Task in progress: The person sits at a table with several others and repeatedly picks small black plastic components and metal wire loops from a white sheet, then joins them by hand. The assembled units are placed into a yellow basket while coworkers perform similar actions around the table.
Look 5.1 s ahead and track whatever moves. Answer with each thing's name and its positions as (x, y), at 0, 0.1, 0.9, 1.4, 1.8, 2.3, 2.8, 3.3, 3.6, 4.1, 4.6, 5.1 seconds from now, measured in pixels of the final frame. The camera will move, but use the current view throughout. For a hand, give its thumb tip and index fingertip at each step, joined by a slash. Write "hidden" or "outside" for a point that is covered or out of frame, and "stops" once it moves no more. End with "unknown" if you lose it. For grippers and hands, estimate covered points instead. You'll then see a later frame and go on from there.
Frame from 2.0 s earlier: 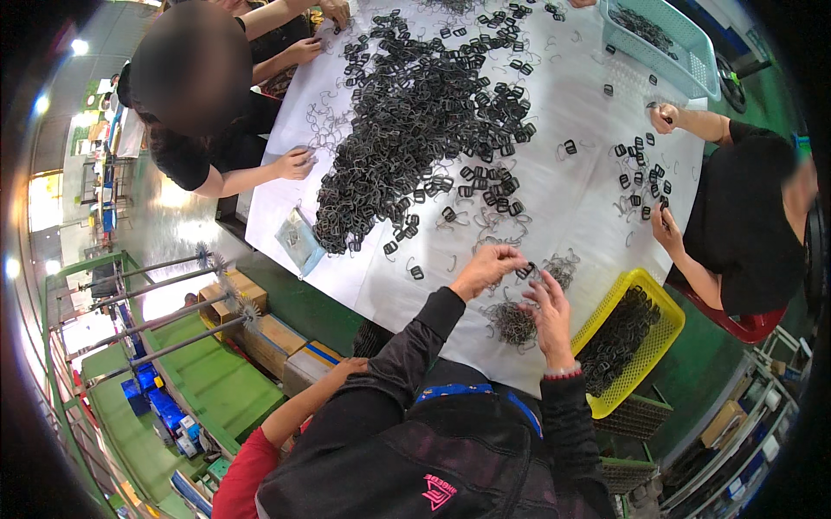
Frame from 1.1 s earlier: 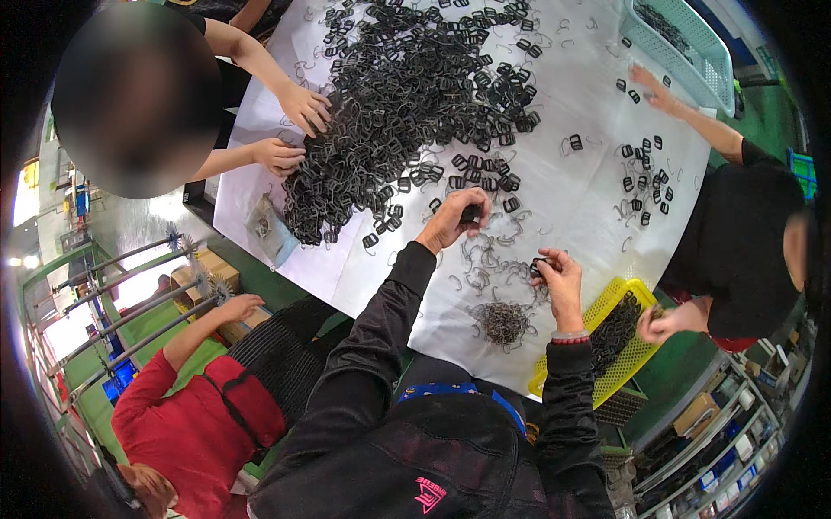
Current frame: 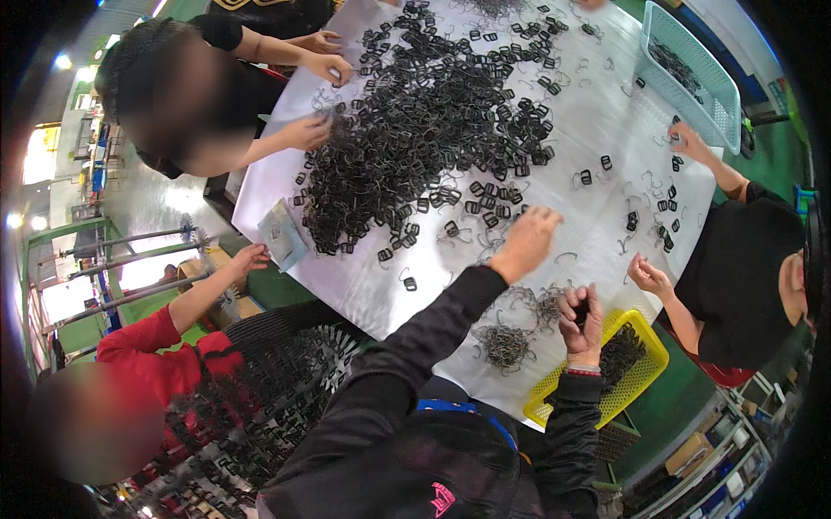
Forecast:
handful of black plastic buckles: (579, 311) (582, 311) (554, 332) (566, 328) (545, 334) (538, 333) (549, 349) (549, 340) (532, 345) (555, 347) (538, 334) (556, 327)
left hand: (548, 241)/(556, 230) (526, 225)/(536, 215) (535, 281)/(537, 276) (493, 216)/(489, 202) (489, 249)/(486, 240) (475, 251)/(470, 239) (500, 268)/(497, 261) (421, 280)/(410, 270) (443, 283)/(439, 271) (501, 220)/(506, 206) (493, 235)/(488, 235) (480, 210)/(482, 197)
right hand: (595, 287)/(582, 297) (605, 293)/(588, 295) (570, 316)/(554, 313) (577, 304)/(567, 312) (554, 311)/(547, 323) (551, 312)/(540, 314) (561, 323)/(550, 339) (558, 312)/(550, 326) (536, 323)/(523, 326) (567, 319)/(560, 341) (550, 309)/(531, 318) (569, 297)/(557, 316)

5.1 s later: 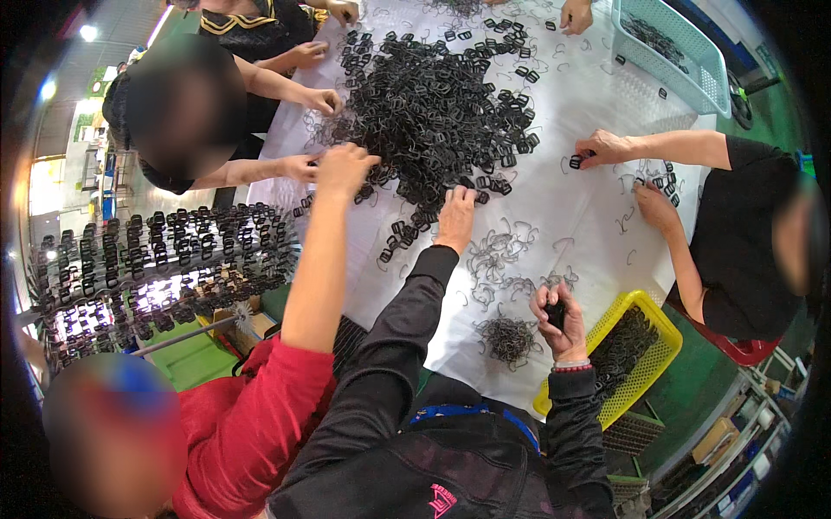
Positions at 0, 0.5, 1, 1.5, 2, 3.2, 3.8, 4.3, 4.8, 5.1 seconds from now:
handful of black plastic buckles: (556, 314) (542, 331) (548, 331) (545, 333) (540, 336) (540, 342) (548, 353) stops
left hand: (472, 206)/(473, 193) (463, 219)/(461, 196) (470, 210)/(478, 205) (493, 223)/(484, 211) (475, 232)/(465, 222) (473, 258)/(478, 271) (485, 267)/(478, 264) (490, 205)/(495, 209) (488, 233)/(479, 233) (496, 246)/(489, 241)
right hand: (566, 282)/(555, 303) (551, 305)/(542, 322) (556, 301)/(548, 321) (553, 305)/(545, 325) (547, 309)/(539, 330) (551, 310)/(543, 334) (561, 320)/(553, 343) (557, 319)/(551, 343) (560, 317)/(554, 339) (563, 317)/(557, 340)

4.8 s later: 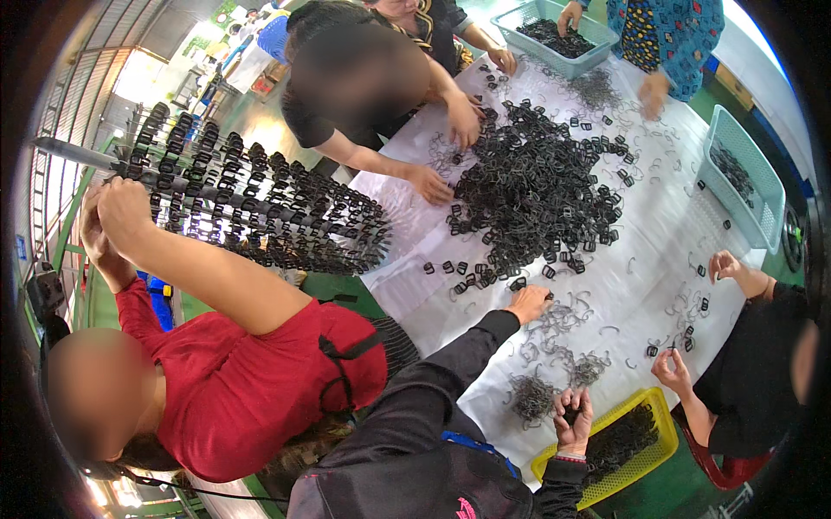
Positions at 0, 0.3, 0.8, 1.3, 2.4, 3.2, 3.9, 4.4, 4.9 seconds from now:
handful of black plastic buckles: (570, 415) (574, 418) (559, 419) (561, 413) (596, 474) hidden hidden hidden hidden
left hand: (551, 300)/(543, 299) (554, 314)/(549, 308) (547, 310)/(546, 301) (551, 264)/(547, 282) (583, 496)/(612, 479) (531, 331)/(546, 301) (548, 365)/(574, 365) (513, 340)/(532, 320) (547, 335)/(570, 324)
right hand: (589, 389)/(577, 407) (591, 390)/(579, 408) (579, 393)/(566, 413) (579, 386)/(566, 404) (617, 474)/(602, 460) (610, 367)/(634, 335) (599, 371)/(616, 344) (559, 379)/(562, 351) (525, 446)/(522, 429)

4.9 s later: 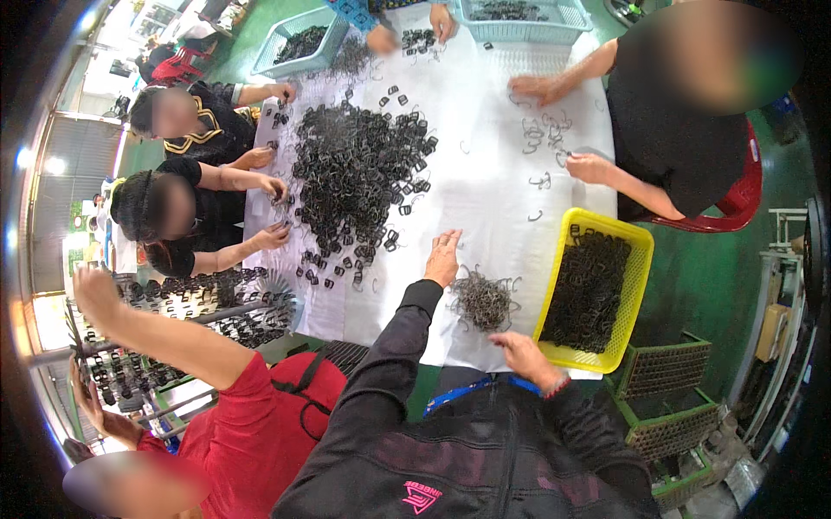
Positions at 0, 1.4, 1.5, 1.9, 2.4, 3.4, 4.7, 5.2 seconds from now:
clump of black buckles with wire loops: hidden hidden hidden (431, 208) (456, 219) (444, 214) stops
left hand: (449, 256)/(460, 233) (401, 247)/(363, 220) (408, 237)/(374, 209) (444, 227)/(439, 208) (442, 230)/(443, 218) (419, 246)/(413, 226) (427, 240)/(427, 245) (474, 254)/(465, 244)
right hand: (507, 349)/(492, 338) (461, 253)/(455, 216) (459, 233)/(457, 191) (450, 228)/(448, 202) (469, 232)/(466, 218) (505, 234)/(499, 219) (490, 224)/(492, 214) (494, 240)/(497, 222)

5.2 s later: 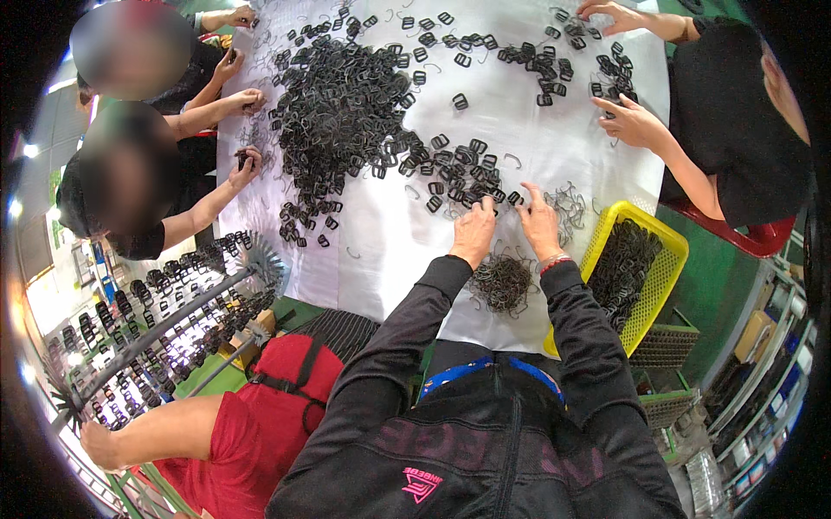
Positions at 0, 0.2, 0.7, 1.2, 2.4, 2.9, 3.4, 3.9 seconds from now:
handful of black plastic buckles: (515, 199) (513, 199) (537, 256) (556, 280) hidden hidden hidden hidden
left hand: (493, 221)/(484, 208) (484, 215)/(476, 219) (469, 213)/(462, 209) (453, 214)/(439, 213) (469, 306)/(463, 289) (444, 207)/(439, 198) (447, 203)/(435, 195) (420, 241)/(415, 234)
right hand: (519, 208)/(524, 186) (512, 207)/(515, 186) (530, 237)/(529, 245) (561, 249)/(533, 254) (630, 317)/(634, 303) (509, 227)/(510, 175) (488, 206)/(486, 197) (504, 207)/(499, 199)

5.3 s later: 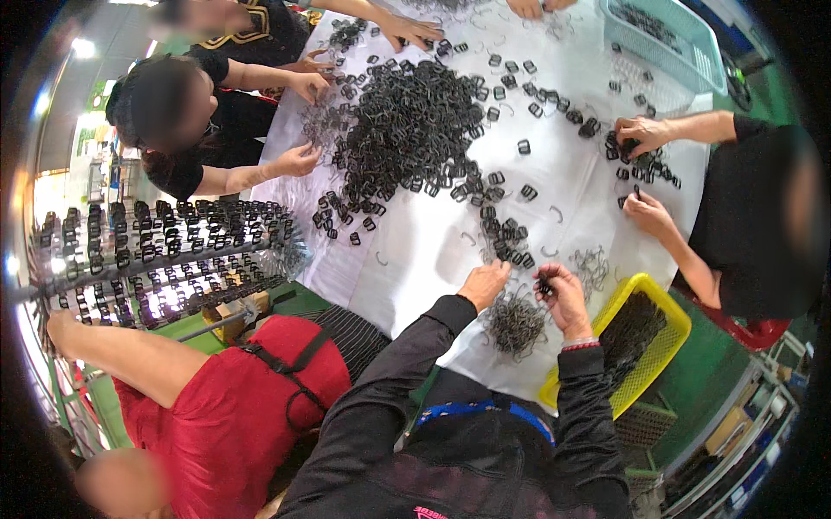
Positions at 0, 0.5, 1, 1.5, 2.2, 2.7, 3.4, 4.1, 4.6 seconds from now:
handful of black plastic buckles: (545, 285) (548, 290) (552, 295) (526, 261) (542, 295) (507, 258) (538, 291) (579, 336) (555, 384)
small bunch of black plastic buckles: hidden hidden (464, 289) hidden hidden hidden (460, 245) hidden hidden
left hand: (500, 284)/(499, 274) (493, 287)/(494, 273) (479, 271)/(477, 281) (501, 258)/(490, 253) (492, 253)/(482, 251) (496, 253)/(502, 240) (467, 219)/(467, 233) (469, 251)/(454, 263) (555, 385)/(549, 375)
right hand: (549, 276)/(543, 269) (530, 261)/(539, 250) (550, 266)/(543, 282) (518, 260)/(525, 249) (544, 287)/(537, 288) (504, 268)/(514, 249) (508, 276)/(517, 265) (591, 312)/(567, 314) (578, 361)/(555, 352)

